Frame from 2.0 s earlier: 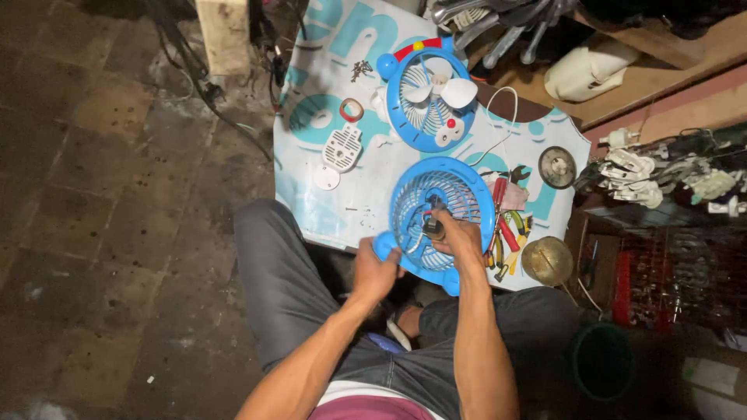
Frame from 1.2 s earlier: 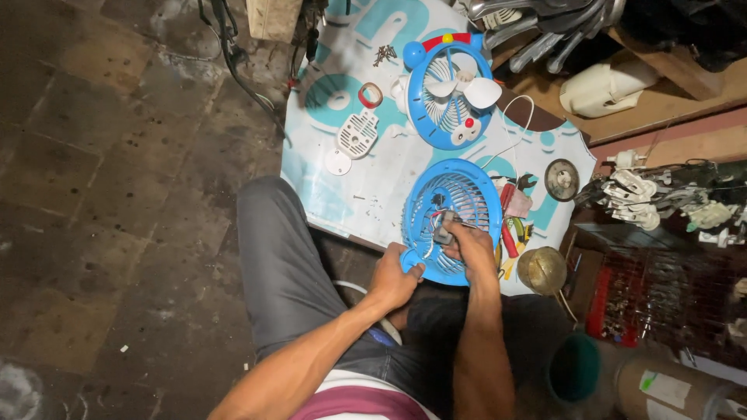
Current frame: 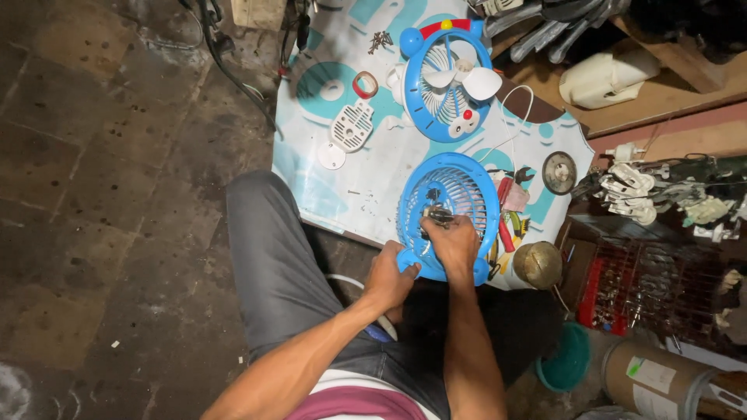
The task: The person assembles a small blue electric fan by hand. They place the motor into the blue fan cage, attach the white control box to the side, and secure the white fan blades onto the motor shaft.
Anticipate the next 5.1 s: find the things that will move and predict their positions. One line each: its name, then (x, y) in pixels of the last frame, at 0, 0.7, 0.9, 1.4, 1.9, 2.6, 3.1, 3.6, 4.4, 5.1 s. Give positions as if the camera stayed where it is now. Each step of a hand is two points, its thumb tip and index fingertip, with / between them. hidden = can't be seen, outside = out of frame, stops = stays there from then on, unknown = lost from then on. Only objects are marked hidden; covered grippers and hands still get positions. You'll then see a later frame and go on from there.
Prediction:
blue rear fan cage: (449, 217) (448, 217) (449, 216) (449, 216) (448, 220) (452, 220) (456, 221) (459, 222) (458, 221) (462, 202)
metal fan motor: (438, 220) (437, 222) (436, 221) (435, 224) (434, 226) (441, 226) (442, 225) (444, 226) (453, 216) (453, 216)
left hand: (414, 264)/(403, 254) (415, 264)/(403, 255) (416, 266)/(405, 255) (417, 264)/(406, 256) (411, 265)/(399, 253) (412, 264)/(400, 252) (418, 264)/(404, 252) (419, 264)/(405, 254) (413, 261)/(403, 249) (426, 242)/(413, 228)
right hand: (421, 220)/(449, 221) (420, 224)/(445, 226) (417, 224)/(440, 227) (427, 246)/(451, 209) (423, 247)/(443, 213) (443, 247)/(457, 230) (437, 245)/(443, 234) (436, 246)/(442, 234) (485, 238)/(498, 230) (487, 232)/(493, 223)

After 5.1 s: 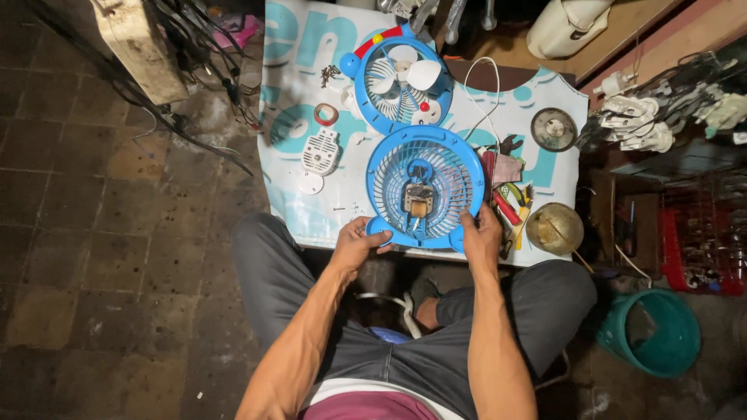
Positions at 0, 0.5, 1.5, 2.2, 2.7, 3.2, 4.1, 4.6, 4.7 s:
left hand: (394, 234)/(384, 225) (349, 224)/(348, 215) (370, 249)/(357, 246) (394, 215)/(373, 159) (393, 214)/(373, 161) (424, 220)/(420, 180) (436, 200)/(421, 187) (379, 260)/(415, 259) (353, 286)/(395, 269)
right hand: (462, 210)/(467, 199) (482, 212)/(473, 222) (467, 249)/(479, 243) (463, 248)/(469, 244) (464, 245)/(470, 241) (466, 245)/(471, 242) (463, 241)/(468, 237) (384, 326)/(364, 290) (358, 349)/(342, 302)

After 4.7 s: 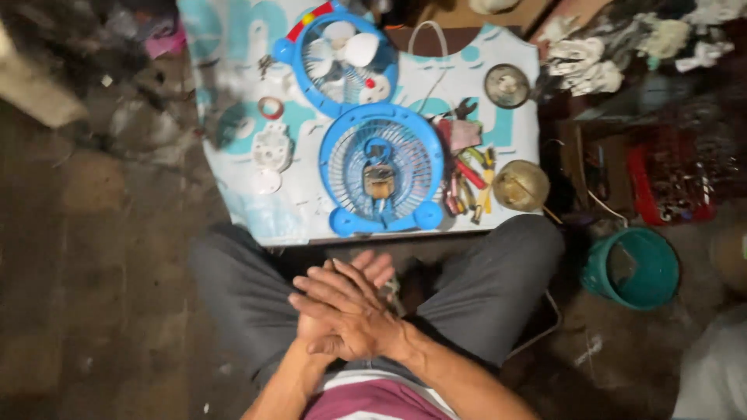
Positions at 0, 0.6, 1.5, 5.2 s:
left hand: (315, 278)/(357, 254) (260, 313)/(260, 295) (303, 313)/(302, 306) unknown
right hand: (318, 342)/(297, 298) (328, 331)/(346, 324) (338, 324)/(357, 329) (389, 272)/(395, 270)

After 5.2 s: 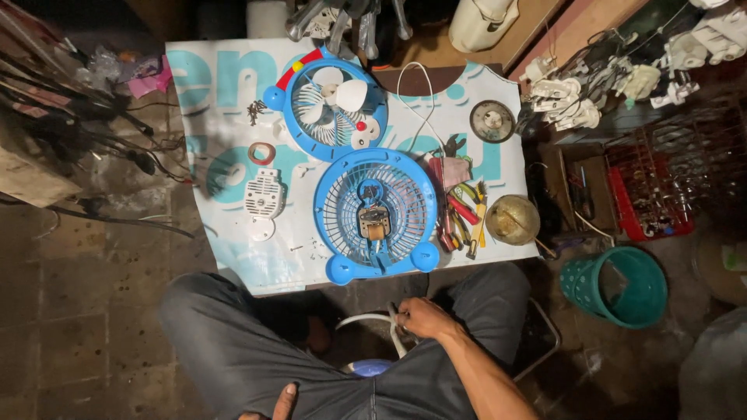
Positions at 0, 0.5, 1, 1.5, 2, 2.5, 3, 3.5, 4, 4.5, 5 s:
right hand: (395, 317)/(400, 312) (396, 316)/(400, 315) (395, 322)/(409, 331) (381, 350)/(404, 351) (389, 332)/(409, 337) (393, 326)/(403, 331) (398, 322)/(403, 320) (404, 321)/(407, 319) (403, 321)/(403, 321) (385, 261)/(386, 258) (399, 266)/(391, 259)

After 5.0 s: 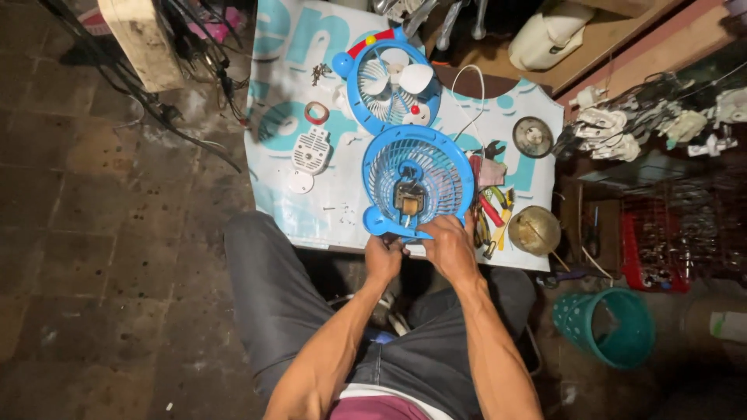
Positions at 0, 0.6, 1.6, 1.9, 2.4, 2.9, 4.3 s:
left hand: (397, 242)/(394, 236) (393, 242)/(391, 235) (397, 230)/(402, 242) (405, 229)/(404, 241) (406, 228)/(393, 228) (404, 232)/(396, 233) (400, 243)/(393, 232)
right hand: (425, 241)/(419, 232) (419, 243)/(412, 235) (417, 259)/(407, 233) (415, 256)/(403, 230) (409, 255)/(402, 228) (409, 256)/(403, 226) (416, 259)/(406, 229)

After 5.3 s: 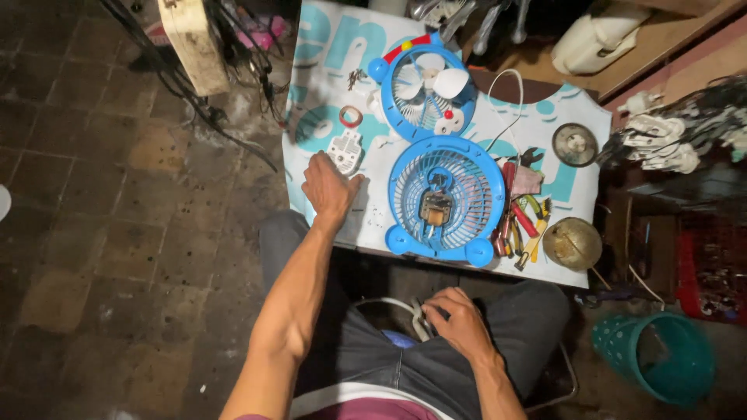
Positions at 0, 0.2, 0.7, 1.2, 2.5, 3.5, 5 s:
white slotted plastic motor cover: (344, 154) (348, 152) (364, 177) (368, 180) (358, 221) (365, 203) (349, 207)
left hand: (360, 179)/(328, 161) (358, 171)/(337, 162) (347, 173)/(362, 179) (351, 178)/(365, 179) (334, 217)/(345, 207) (340, 211)/(346, 196) (330, 194)/(345, 211)
right hand: (426, 309)/(425, 305) (430, 305)/(428, 305) (427, 304)/(425, 305) (425, 304)/(423, 305) (356, 223)/(359, 212) (353, 208)/(355, 209) (354, 213)/(353, 211)

